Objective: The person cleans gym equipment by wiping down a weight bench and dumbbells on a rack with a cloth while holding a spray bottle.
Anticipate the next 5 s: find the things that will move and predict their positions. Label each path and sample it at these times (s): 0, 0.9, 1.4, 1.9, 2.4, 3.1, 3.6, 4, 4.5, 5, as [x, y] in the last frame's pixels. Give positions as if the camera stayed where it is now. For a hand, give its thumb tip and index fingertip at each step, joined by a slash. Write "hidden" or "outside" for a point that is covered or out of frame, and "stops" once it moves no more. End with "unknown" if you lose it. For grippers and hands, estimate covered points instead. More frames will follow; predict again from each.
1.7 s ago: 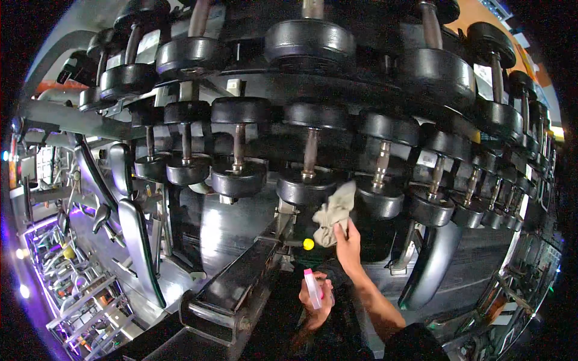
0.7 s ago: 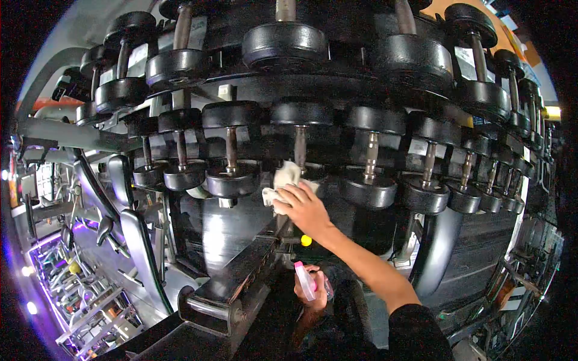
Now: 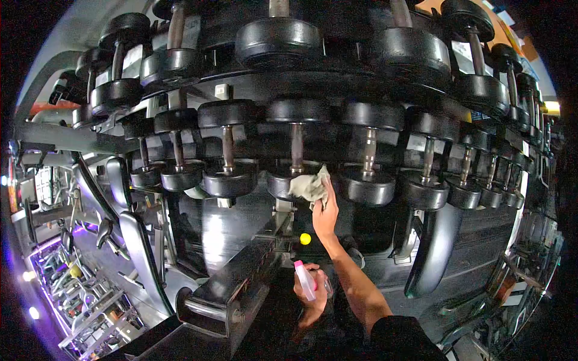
gray cleaning cloth: [311, 187] [275, 185] [277, 184] [324, 197] [323, 192] [326, 190] [280, 180] [276, 176] [268, 172] [297, 190]
right hand: [322, 194]/[326, 178] [264, 196]/[264, 186] [284, 203]/[272, 192] [326, 203]/[327, 193] [327, 179]/[319, 175] [319, 204]/[324, 196] [271, 196]/[265, 186] [262, 192]/[264, 187] [270, 194]/[267, 193] [315, 202]/[304, 187]

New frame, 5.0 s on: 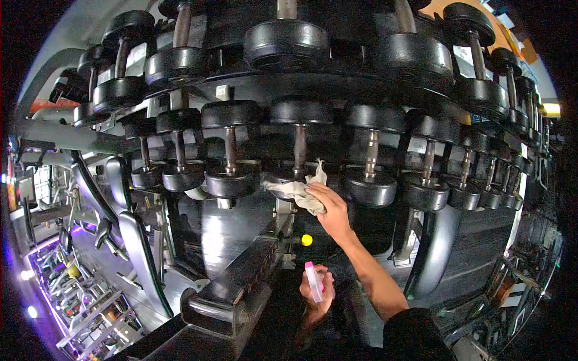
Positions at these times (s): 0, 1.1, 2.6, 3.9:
gray cleaning cloth: [301, 191] [290, 180] [311, 182] [268, 184]
right hand: [319, 203]/[308, 188] [301, 193]/[285, 182] [320, 203]/[322, 182] [277, 187]/[276, 169]

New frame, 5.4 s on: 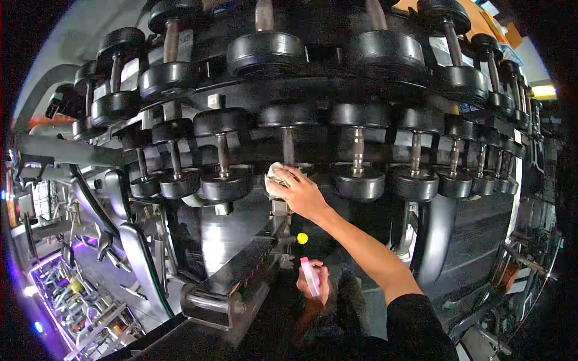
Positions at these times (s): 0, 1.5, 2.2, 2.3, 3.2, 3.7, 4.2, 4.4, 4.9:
gray cleaning cloth: [277, 178] [388, 235] [479, 218] [487, 209] [483, 99] [450, 55] outside outside outside
clear spray bottle with pink nozzle: [311, 277] [319, 290] [408, 284] [415, 276] outside outside outside outside outside
left hand: [324, 264]/[318, 262] [328, 275]/[318, 269] [433, 259]/[422, 248] [439, 254]/[429, 238] outside outside unknown
right hand: [284, 191]/[271, 179] [402, 237]/[387, 225] [488, 202]/[474, 196] [493, 192]/[480, 186] [489, 84]/[474, 68] [461, 49]/[441, 34] outside outside outside

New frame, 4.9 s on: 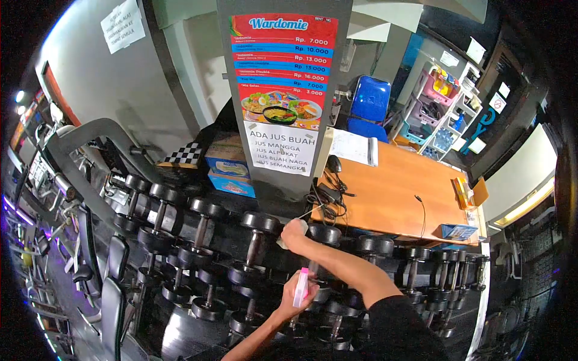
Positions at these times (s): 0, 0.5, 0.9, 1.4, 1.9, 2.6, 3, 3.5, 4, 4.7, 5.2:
gray cleaning cloth: [291, 235] [346, 242] [353, 239] [343, 236] [346, 237] [334, 221] [327, 217] [323, 207] [316, 216] [299, 231] [336, 271]
left hand: [316, 284]/[312, 273] [317, 284]/[313, 282] [314, 283]/[311, 279] [312, 281]/[311, 280] [317, 285]/[317, 286] [313, 288]/[312, 288] [313, 290]/[312, 288] [313, 288]/[312, 288] [314, 290]/[310, 288] [308, 285]/[306, 279] [307, 282]/[306, 282]
right hand: [294, 239]/[292, 235] [340, 245]/[343, 235] [354, 235]/[359, 228] [340, 245]/[345, 233] [343, 240]/[345, 233] [328, 225]/[336, 221] [323, 220]/[323, 215] [325, 210]/[323, 208] [322, 214]/[313, 214] [317, 227]/[303, 222] [344, 262]/[338, 258]

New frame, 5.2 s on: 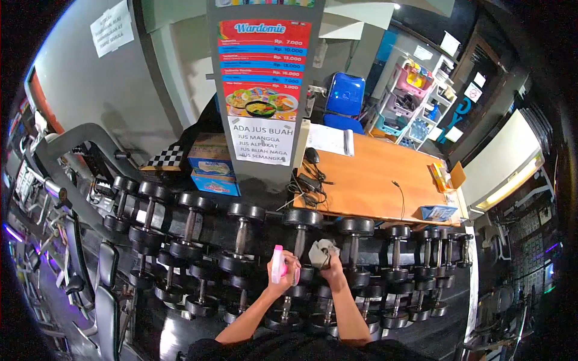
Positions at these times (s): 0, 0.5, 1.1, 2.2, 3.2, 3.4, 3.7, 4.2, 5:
gray cleaning cloth: [322, 253] [315, 234] [290, 227] [341, 273] [289, 235] [270, 260] [269, 258] [312, 257] [268, 259]
clear spray bottle with pink nozzle: [280, 266] [271, 293] [265, 295] [291, 293] [271, 295] [264, 294] [255, 298] [263, 295] [249, 308]
left hand: [295, 259]/[294, 259] [284, 284]/[279, 279] [277, 291]/[271, 279] [305, 283]/[299, 281] [282, 287]/[278, 286] [275, 285]/[271, 284] [265, 288]/[261, 287] [274, 287]/[269, 285] [261, 298]/[256, 296]
right hand: [328, 244]/[322, 240] [323, 226]/[319, 222] [298, 224]/[291, 216] [354, 263]/[341, 256] [300, 242]/[290, 229] [275, 263]/[276, 257] [281, 260]/[281, 258] [304, 258]/[308, 258] [281, 265]/[280, 259]

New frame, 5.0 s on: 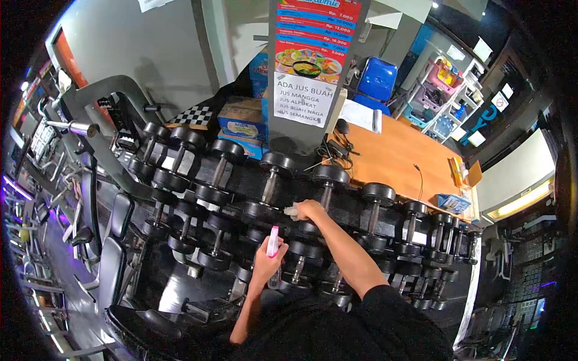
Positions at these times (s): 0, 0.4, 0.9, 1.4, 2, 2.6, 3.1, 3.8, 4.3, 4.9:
gray cleaning cloth: [293, 212] [335, 214] [360, 229] [303, 219] [329, 231] [350, 232] [301, 215] [336, 247] [325, 245] [309, 241]
clear spray bottle with pink nozzle: [273, 251] [279, 262] [295, 264] [280, 276] [282, 259] [264, 251] [262, 252] [285, 245] [271, 252] [254, 247]
left hand: [286, 242]/[282, 240] [296, 260]/[292, 253] [311, 261]/[306, 256] [295, 271]/[291, 265] [301, 256]/[298, 248] [280, 245]/[278, 236] [280, 248]/[278, 237] [303, 242]/[301, 232] [287, 248]/[287, 237] [268, 243]/[268, 231]
right hand: [304, 220]/[304, 214] [341, 222]/[339, 210] [350, 233]/[354, 227] [292, 229]/[291, 223] [334, 246]/[328, 231] [346, 231]/[347, 230] [291, 232]/[293, 227] [334, 248]/[335, 247] [329, 235]/[321, 235] [314, 234]/[308, 231]

